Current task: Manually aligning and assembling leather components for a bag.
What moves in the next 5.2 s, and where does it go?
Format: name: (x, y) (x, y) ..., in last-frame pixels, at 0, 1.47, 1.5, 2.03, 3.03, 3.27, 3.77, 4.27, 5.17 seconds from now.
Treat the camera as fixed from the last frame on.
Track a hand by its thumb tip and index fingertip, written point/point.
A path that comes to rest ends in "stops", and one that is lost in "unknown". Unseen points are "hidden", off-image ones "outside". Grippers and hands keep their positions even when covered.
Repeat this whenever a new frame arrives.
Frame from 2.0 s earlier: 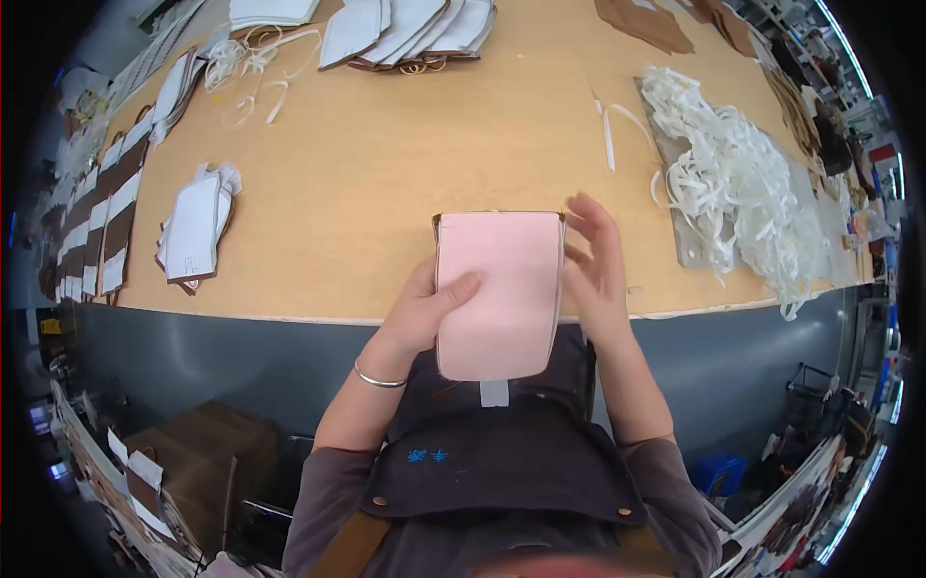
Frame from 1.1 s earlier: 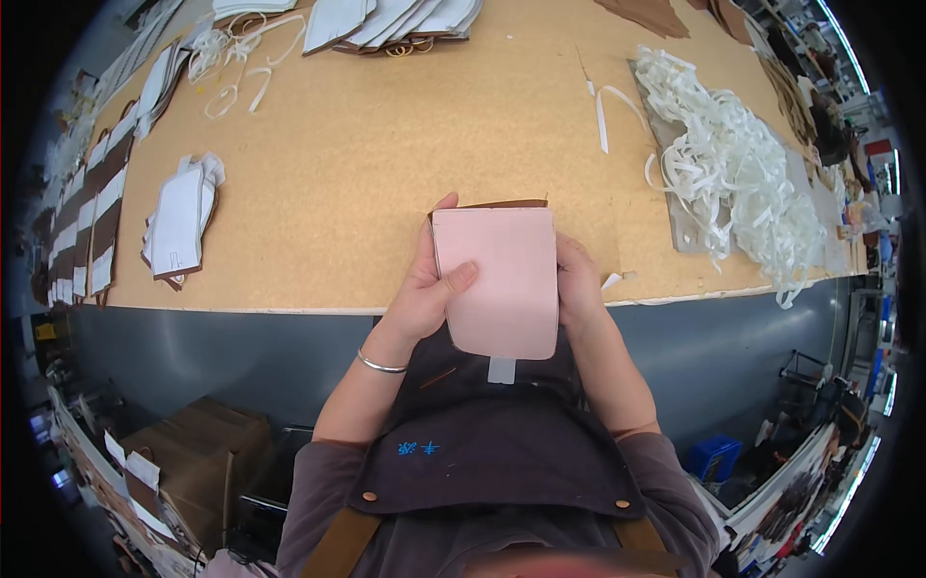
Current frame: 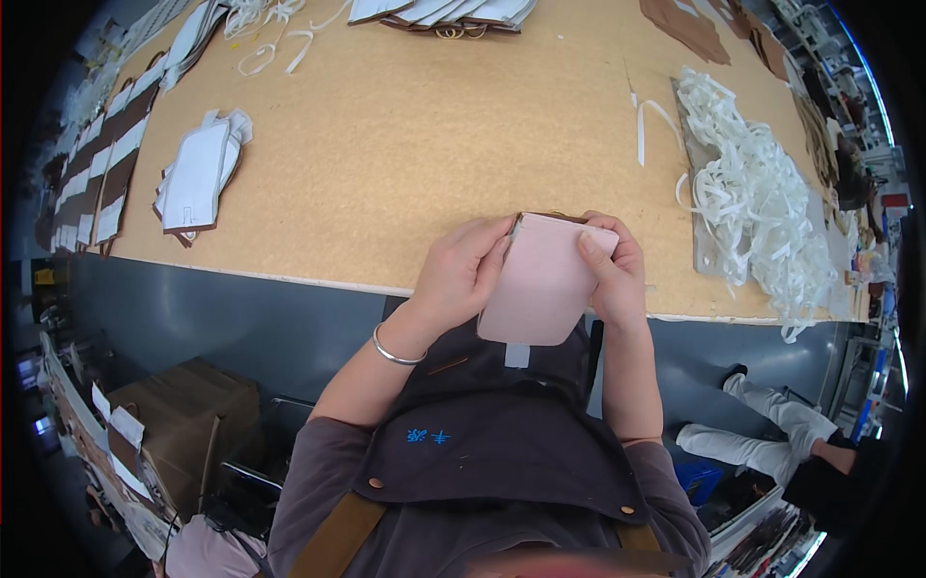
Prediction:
pink rounded panel: (543, 279) (650, 235) stops
white panel with brown trim: (540, 279) (530, 296) (530, 295) (530, 298) outside outside stops
left hand: (506, 242)/(518, 223) (503, 281)/(515, 246) (503, 281)/(515, 246) (503, 282)/(515, 248) outside/(350, 2) (393, 12)/(383, 23) (628, 184)/(629, 167) (695, 163)/(684, 155) (634, 281)/(626, 275)
right hand: (582, 238)/(585, 229) (526, 217)/(524, 210) (525, 217)/(525, 209) (519, 201)/(527, 190) (624, 236)/(630, 230) (621, 241)/(626, 234) (648, 246)/(659, 236) (646, 269)/(659, 248) (703, 275)/(697, 246)

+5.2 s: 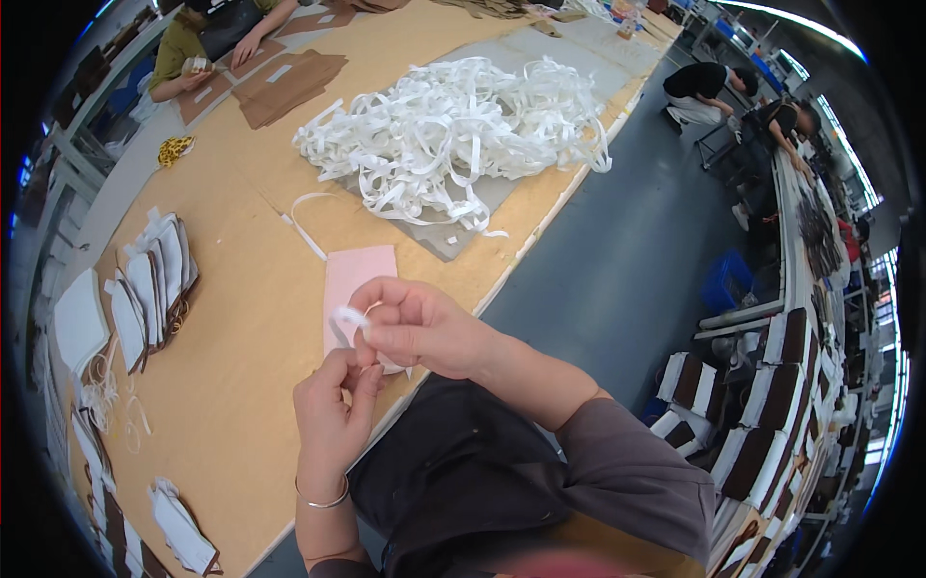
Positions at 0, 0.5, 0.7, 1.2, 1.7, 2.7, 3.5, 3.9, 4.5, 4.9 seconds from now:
pink rounded panel: (362, 296) (362, 296) (362, 296) (364, 310) (361, 378) (302, 400) (317, 407) (317, 410) (318, 416) (323, 404)
white tape strip: (352, 321) (471, 305) (483, 308) (460, 322) (408, 327) (302, 409) (311, 404) (308, 427) (314, 412) (316, 412)
left hand: (378, 369)/(371, 371) (413, 420)/(425, 415) (416, 434)/(426, 431) (361, 348)/(338, 319) (336, 356)/(299, 330) (312, 408)/(295, 398) (326, 413)/(303, 402) (320, 424)/(288, 414) (317, 423)/(296, 420) (317, 426)/(305, 427)
right hand: (374, 334)/(352, 319) (529, 201)/(514, 190) (539, 203)/(524, 191) (438, 285)/(439, 286) (387, 315)/(382, 316) (287, 417)/(270, 402) (305, 398)/(305, 393) (305, 427)/(308, 421) (319, 397)/(321, 394) (315, 401)/(319, 395)

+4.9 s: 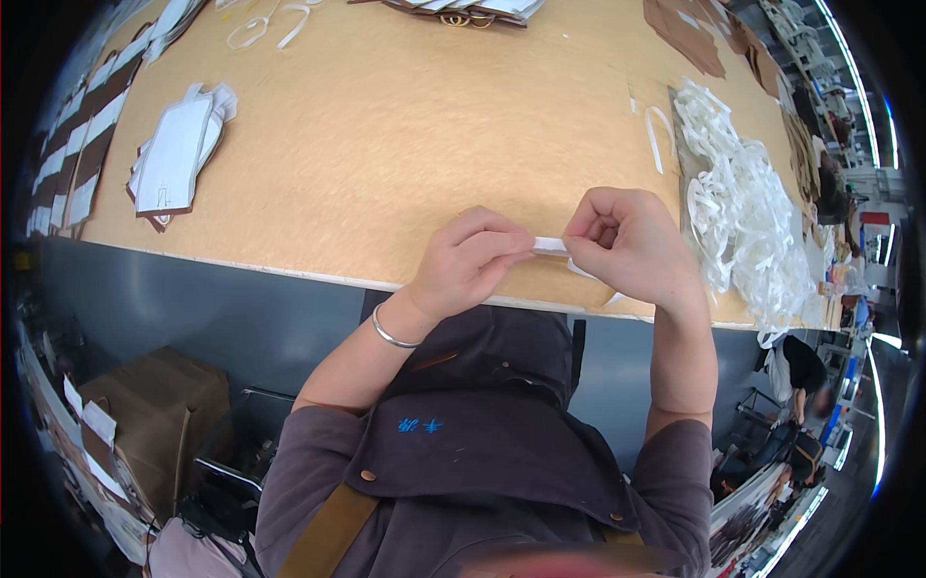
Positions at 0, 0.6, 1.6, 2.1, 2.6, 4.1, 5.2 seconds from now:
pink rounded panel: (572, 252) (592, 252) (587, 251) (585, 244) hidden (530, 245) (406, 231)
white tape strip: (556, 247) (594, 247) (589, 245) (613, 239) (637, 245) (539, 220) (408, 219)
left hand: (522, 250)/(527, 242) (502, 251)/(507, 246) (508, 246)/(504, 242) (611, 252)/(620, 227) (614, 249)/(626, 249) (478, 224)/(447, 174) (322, 213)/(315, 182)
right hand: (577, 243)/(579, 243) (667, 252)/(672, 263) (656, 251)/(663, 261) (655, 243)/(657, 253) (653, 245)/(654, 257) (605, 250)/(602, 271) (494, 236)/(500, 252)

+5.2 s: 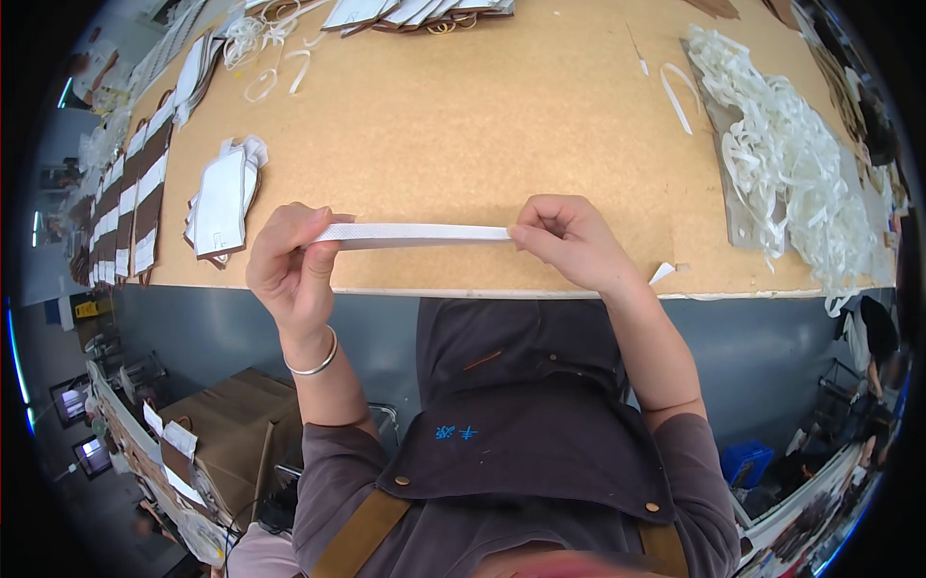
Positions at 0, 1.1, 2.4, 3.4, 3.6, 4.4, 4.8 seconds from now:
pink rounded panel: (415, 243) (499, 209) (688, 182) (532, 231) (532, 249) (536, 229) (534, 226)
white panel with brown trim: (221, 204) (221, 204) (517, 178) (532, 213) stops
white tape strip: (415, 231) (479, 175) (652, 165) hidden hidden hidden hidden
left hand: (329, 241)/(319, 216) (316, 190)/(287, 157) (501, 268)/(511, 245) (490, 270)/(461, 220) (499, 288)/(473, 238) (507, 264)/(484, 218) (506, 259)/(482, 216)
right hand: (513, 232)/(523, 247) (509, 249)/(511, 234) (666, 234)/(666, 196) (594, 267)/(607, 222) (579, 277)/(589, 246) (582, 239)/(588, 220) (581, 238)/(587, 219)

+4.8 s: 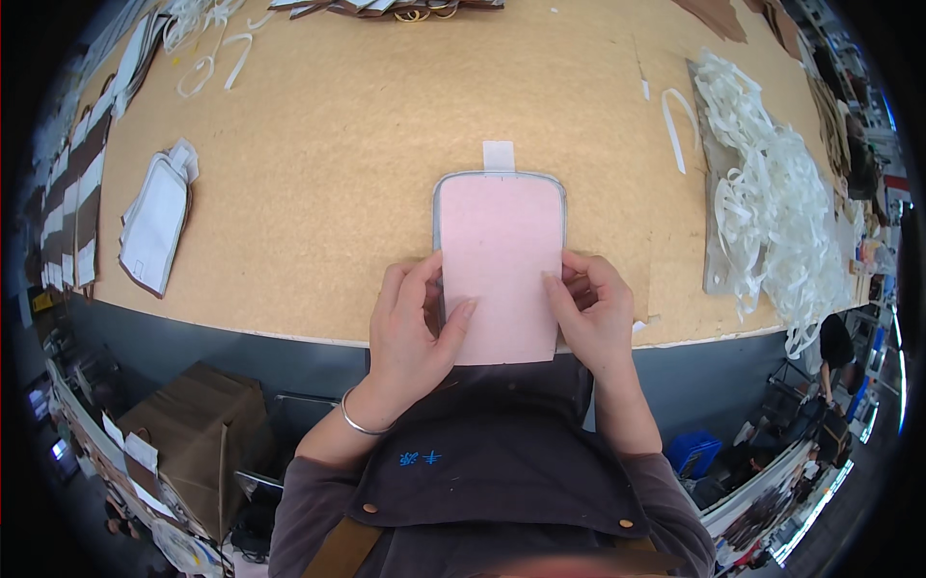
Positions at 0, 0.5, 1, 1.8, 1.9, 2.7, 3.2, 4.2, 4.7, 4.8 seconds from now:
left hand: (467, 306)/(443, 256) (467, 304)/(443, 257) (465, 305)/(442, 257) (469, 290)/(444, 247) (470, 291)/(444, 249) (474, 289)/(445, 250) (476, 289)/(445, 251) (517, 312)/(517, 270) (522, 328)/(522, 287) (516, 339)/(520, 302)
right hand: (551, 281)/(558, 258) (551, 282)/(559, 260) (553, 281)/(560, 260) (554, 259)/(564, 246) (554, 260)/(564, 247) (553, 257)/(564, 246) (553, 256)/(564, 245) (531, 150)/(544, 136) (514, 187)/(516, 153) (528, 215)/(521, 149)

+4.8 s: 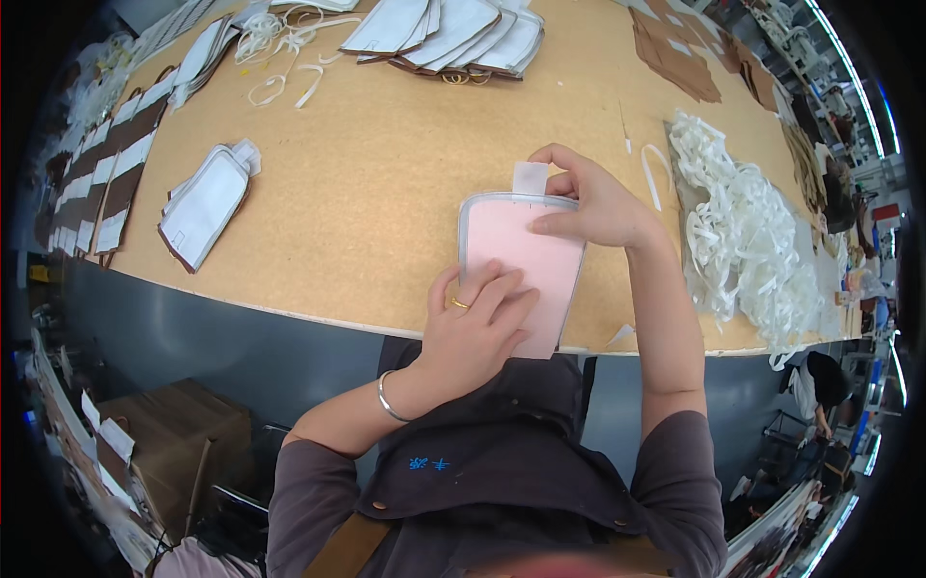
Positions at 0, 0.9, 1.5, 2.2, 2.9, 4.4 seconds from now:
pink rounded panel: (521, 275) (517, 299) (555, 215) (522, 200) (514, 195) (591, 198)
white panel with brown trim: (518, 270) (513, 289) (550, 211) (517, 195) (508, 190) (592, 194)
left hand: (523, 337)/(529, 299) (499, 266)/(502, 246) (520, 277)/(521, 249) (496, 271)/(497, 245) (498, 272)/(494, 248) (520, 252)/(507, 231)
right hand: (536, 229)/(532, 181) (548, 297)/(550, 245) (566, 282)/(569, 248) (550, 275)/(557, 239) (547, 270)/(559, 233) (570, 249)/(599, 228)

